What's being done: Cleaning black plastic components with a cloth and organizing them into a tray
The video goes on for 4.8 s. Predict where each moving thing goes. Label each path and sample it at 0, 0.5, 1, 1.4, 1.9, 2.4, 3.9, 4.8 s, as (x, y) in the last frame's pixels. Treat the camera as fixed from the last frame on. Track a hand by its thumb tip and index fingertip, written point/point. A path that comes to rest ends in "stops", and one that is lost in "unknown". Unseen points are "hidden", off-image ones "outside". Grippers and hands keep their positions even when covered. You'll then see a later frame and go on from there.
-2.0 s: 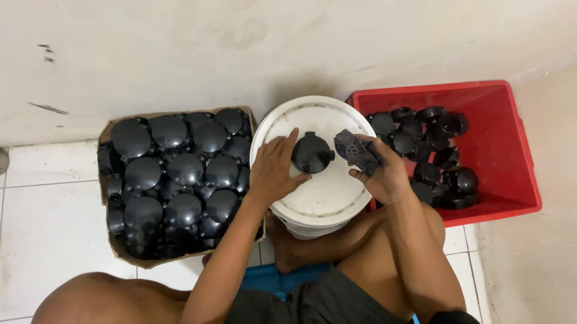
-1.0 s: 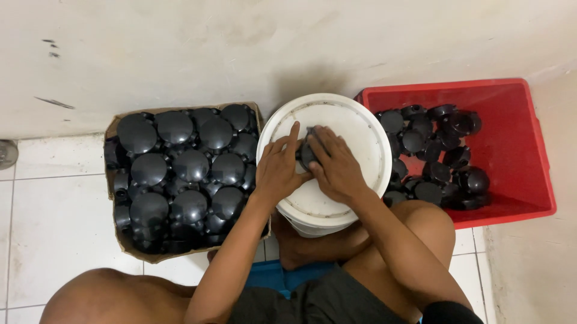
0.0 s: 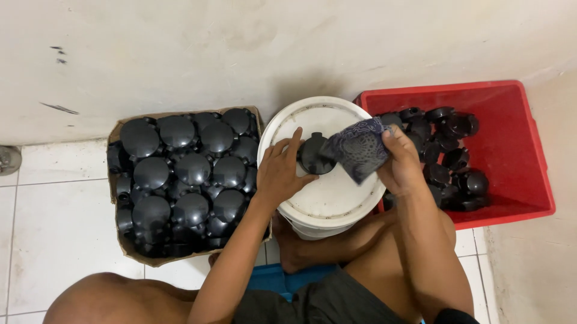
black round plastic junction box: (315, 155) (310, 156) (311, 156) (303, 158) (314, 159) (307, 163) (302, 154) (304, 154)
dark blue patterned cloth: (359, 148) (322, 147) (335, 139) (316, 142) (330, 145) (312, 140) (327, 132) (305, 181)
left hand: (317, 176)/(300, 128) (314, 174)/(295, 127) (309, 176)/(292, 125) (299, 168)/(290, 126) (309, 180)/(301, 135) (317, 189)/(301, 137) (312, 171)/(293, 141) (315, 169)/(303, 147)
right hand: (386, 130)/(380, 133) (314, 171)/(313, 153) (310, 179)/(321, 147) (296, 171)/(300, 141) (328, 144)/(326, 136) (322, 152)/(316, 140) (324, 163)/(335, 135) (324, 163)/(299, 167)

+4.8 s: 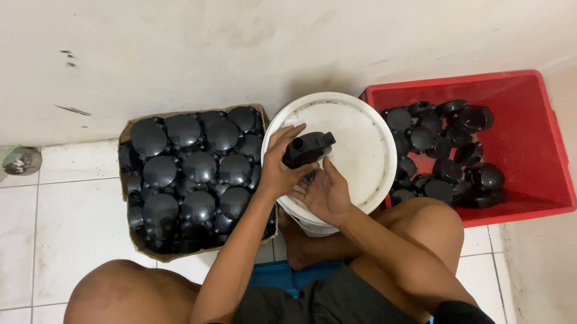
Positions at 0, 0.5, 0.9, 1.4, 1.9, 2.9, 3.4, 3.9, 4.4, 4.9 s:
dark blue patterned cloth: (309, 176) (361, 145) (339, 157) (328, 165) (365, 159) (333, 151) (346, 159) (341, 151) (319, 144) (334, 155)
left hand: (318, 164)/(306, 142) (313, 166)/(305, 144) (315, 175)/(310, 155) (299, 154)/(298, 138) (306, 161)/(300, 132) (311, 168)/(310, 141) (311, 172)/(312, 138) (310, 164)/(306, 141) stops
right hand: (328, 159)/(302, 163) (372, 135)/(365, 137) (332, 168)/(327, 163) (334, 168)/(332, 177) (359, 151)/(356, 145) (339, 154)/(330, 141) (349, 165)/(348, 164) (349, 163)/(344, 170) (328, 166)/(318, 132) (337, 162)/(341, 180)

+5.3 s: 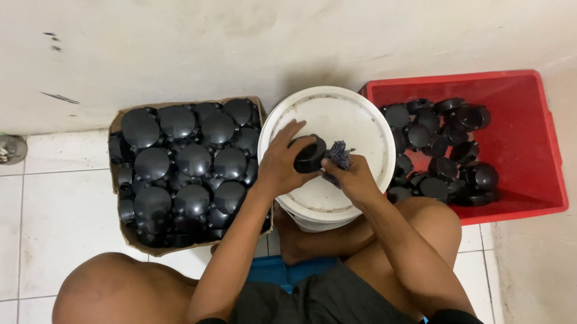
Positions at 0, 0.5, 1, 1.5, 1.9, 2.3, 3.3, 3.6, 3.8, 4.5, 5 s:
black round plastic junction box: (310, 154) (315, 147) (305, 144) (299, 145) (307, 148) (306, 154) (320, 159) (300, 138) (302, 138) (314, 142) (288, 147)
dark blue patterned cloth: (337, 157) (355, 146) (314, 135) (309, 134) (324, 148) (320, 137) (348, 134) (370, 125) (349, 124) (353, 119) (353, 119)
left hand: (321, 167)/(314, 137) (317, 173)/(307, 118) (315, 162)/(293, 110) (307, 159)/(290, 111) (317, 166)/(294, 113) (316, 174)/(305, 128) (324, 175)/(314, 142) (313, 157)/(284, 122) (313, 158)/(291, 124) (295, 150)/(289, 132) (263, 159)/(254, 145)
right hand: (324, 161)/(329, 173) (348, 140)/(355, 147) (306, 161)/(302, 138) (298, 160)/(302, 134) (312, 168)/(315, 143) (312, 147)/(315, 130) (325, 118)/(343, 136) (363, 125)/(370, 133) (337, 159)/(347, 128) (330, 151)/(341, 135) (303, 153)/(301, 134)

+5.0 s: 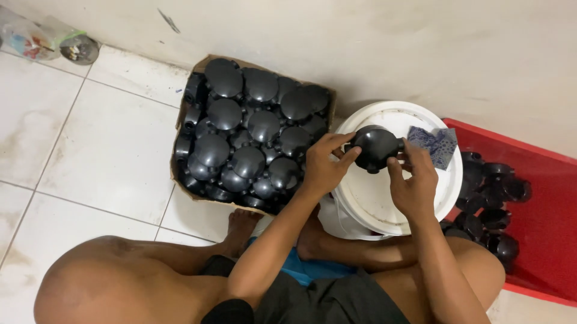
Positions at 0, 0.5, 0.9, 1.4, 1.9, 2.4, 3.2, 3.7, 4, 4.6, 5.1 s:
black round plastic junction box: (374, 148) (254, 126) (239, 130) stops
black round plastic junction box: (458, 229) (458, 229) (458, 229) (458, 229) (458, 229) (458, 229) (458, 229) (464, 198) (465, 199) outside (496, 173)
left hand: (357, 149)/(354, 132) (234, 134)/(228, 127) (220, 134)/(211, 128) (213, 135)/(204, 129) (262, 122)/(262, 125) (384, 138)/(380, 153) (508, 200)/(499, 192) (451, 200)/(432, 188) (441, 196)/(423, 188) (535, 235)/(543, 200) (431, 190)/(446, 145)
right hand: (395, 157)/(404, 140) (265, 131)/(273, 116) (249, 133)/(257, 123) (252, 137)/(261, 123) (307, 134)/(308, 146) (445, 180)/(440, 173) (473, 217)/(471, 213) (451, 205)/(444, 200) (456, 207)/(450, 201) (540, 233)/(547, 223) (498, 180)/(494, 168)

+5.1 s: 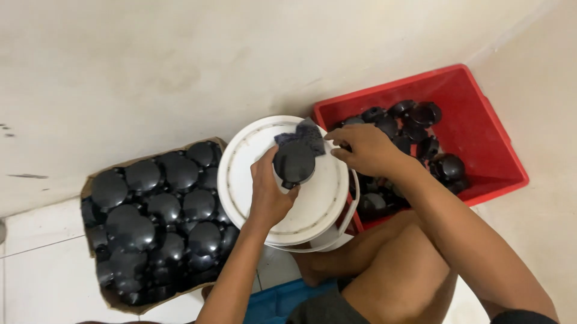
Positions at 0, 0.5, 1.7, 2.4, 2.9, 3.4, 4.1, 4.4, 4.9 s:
dark blue patterned cloth: (305, 137) (294, 145) (267, 161) (279, 155) (273, 171) (277, 176) (282, 148) (264, 149) (280, 193)
black round plastic junction box: (294, 162) (271, 176) (261, 177) (271, 180) (266, 185) (274, 171) (275, 175) (264, 181) (262, 170)
left hand: (296, 188)/(276, 148) (270, 196)/(255, 161) (269, 191)/(241, 161) (278, 199)/(247, 163) (270, 193)/(245, 162) (265, 191)/(240, 160) (280, 200)/(250, 159) (275, 195)/(256, 167) (267, 186)/(244, 163)
right hand: (333, 150)/(329, 140) (306, 142)/(306, 141) (259, 187)/(259, 160) (276, 161)/(286, 157) (268, 205)/(258, 183) (266, 215)/(262, 187) (283, 153)/(278, 140) (277, 161)/(267, 146) (283, 167)/(275, 165)

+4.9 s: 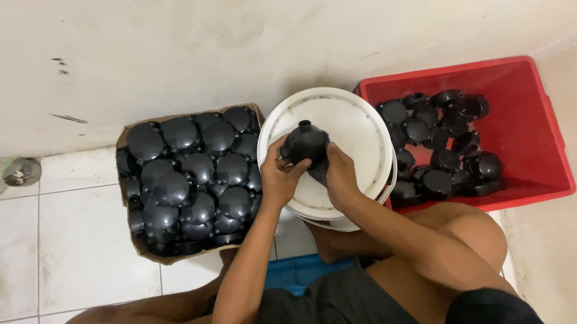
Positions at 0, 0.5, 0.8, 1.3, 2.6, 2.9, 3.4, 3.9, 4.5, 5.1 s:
dark blue patterned cloth: (320, 171) (289, 161) (284, 137) (295, 139) (329, 171) (344, 172) (317, 149) (326, 138) (329, 183) (333, 167)
black round plastic junction box: (306, 145) (287, 148) (291, 158) (287, 160) (299, 169) (307, 161) (298, 160) (300, 159) (296, 181) (303, 168)
left hand: (309, 162)/(288, 135) (268, 154)/(289, 139) (275, 150)/(299, 141) (280, 151)/(291, 134) (302, 170)/(299, 155) (319, 174)/(307, 147) (316, 170)/(303, 145) (308, 167)/(291, 146) (305, 180)/(301, 161) (318, 179)/(306, 156)
right hand: (331, 144)/(320, 141) (288, 186)/(283, 163) (287, 183)/(284, 143) (304, 162)/(303, 134) (332, 180)/(316, 181) (334, 162)/(331, 165) (321, 172)/(310, 148) (332, 154)/(331, 163) (330, 192)/(339, 197) (342, 176)/(327, 175)

